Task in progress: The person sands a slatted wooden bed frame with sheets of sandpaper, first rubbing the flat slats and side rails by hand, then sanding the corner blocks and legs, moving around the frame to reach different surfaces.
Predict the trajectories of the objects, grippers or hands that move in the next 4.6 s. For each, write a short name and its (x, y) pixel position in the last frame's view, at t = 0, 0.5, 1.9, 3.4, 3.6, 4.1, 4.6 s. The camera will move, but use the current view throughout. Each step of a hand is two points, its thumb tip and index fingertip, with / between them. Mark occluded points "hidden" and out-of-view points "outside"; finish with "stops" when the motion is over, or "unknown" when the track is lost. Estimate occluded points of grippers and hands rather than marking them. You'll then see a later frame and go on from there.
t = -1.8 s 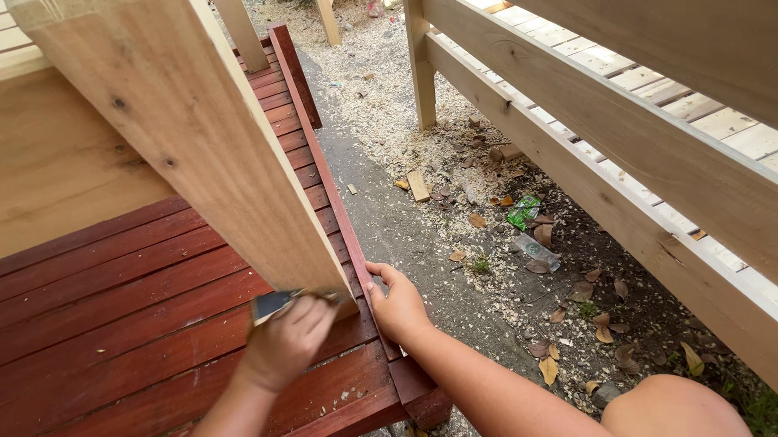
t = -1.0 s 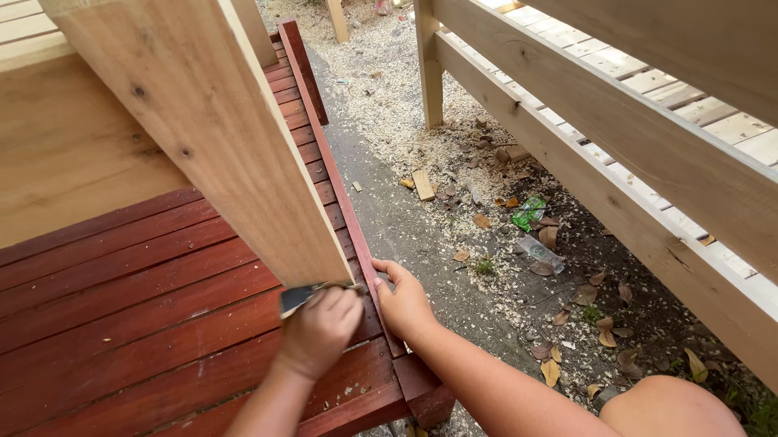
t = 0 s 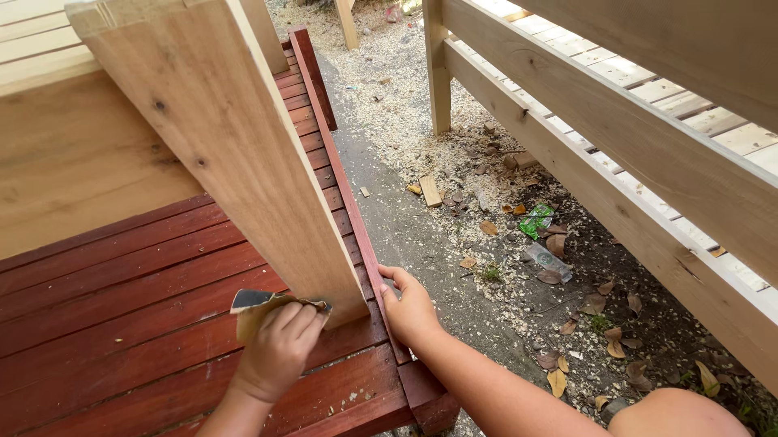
folded dark sandpaper sheet: (260, 306) (281, 299) hidden (344, 233) (305, 143) (304, 131) outside
left hand: (335, 318)/(342, 301) (353, 296)/(356, 287) (359, 278)/(382, 238) (239, 179)/(249, 172) (244, 184)/(248, 167) (245, 181)/(253, 174) (250, 178)/(255, 166)
right hand: (376, 278)/(373, 258) (374, 273)/(371, 252) (371, 272)/(369, 254) (314, 215)/(317, 171) (288, 157)/(291, 91) (291, 123)/(286, 67) (276, 27)/outside

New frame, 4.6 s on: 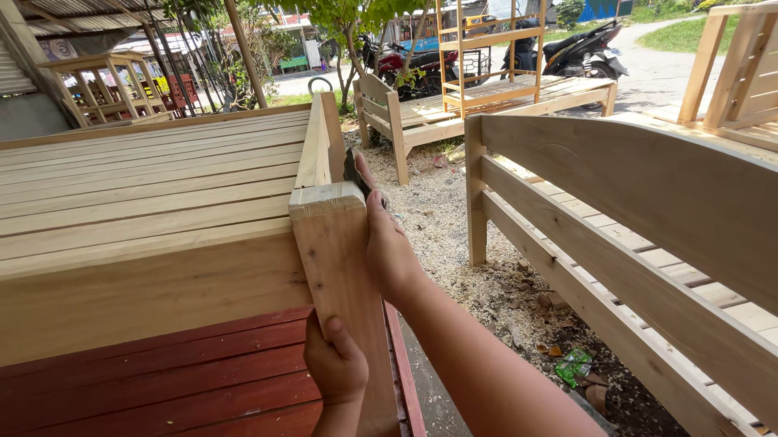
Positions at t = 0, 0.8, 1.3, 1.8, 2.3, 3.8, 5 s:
folded dark sandpaper sheet: (355, 175) (376, 195) (381, 256) (392, 342) (396, 392) hidden hidden
left hand: (334, 301)/(333, 289) (338, 305)/(336, 291) (334, 307)/(328, 289) (327, 313)/(325, 302) (325, 324)/(325, 308) (313, 330)/(314, 317) (328, 324)/(325, 305)
right hand: (376, 212)/(360, 179) (389, 242)/(369, 238) (390, 281)/(368, 286) (386, 342)/(380, 315) (399, 382)/(387, 390) (389, 378)/(381, 367) (389, 348)/(366, 371)

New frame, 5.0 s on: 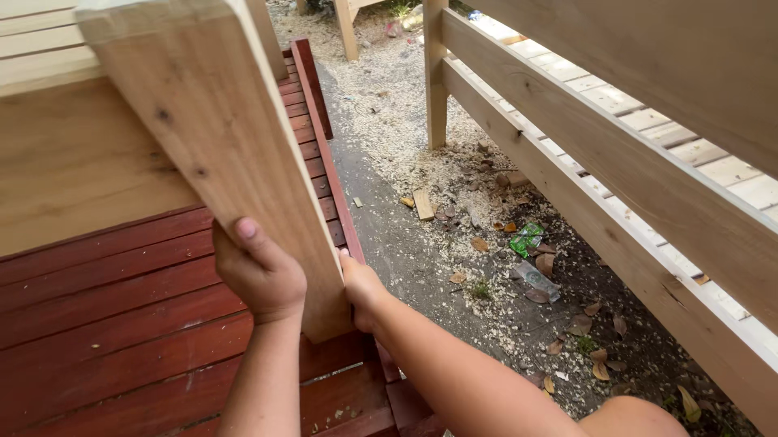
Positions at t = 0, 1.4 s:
left hand: (243, 221)/(244, 198) (269, 207)/(273, 191)
right hand: (338, 241)/(316, 266) (359, 195)/(331, 197)

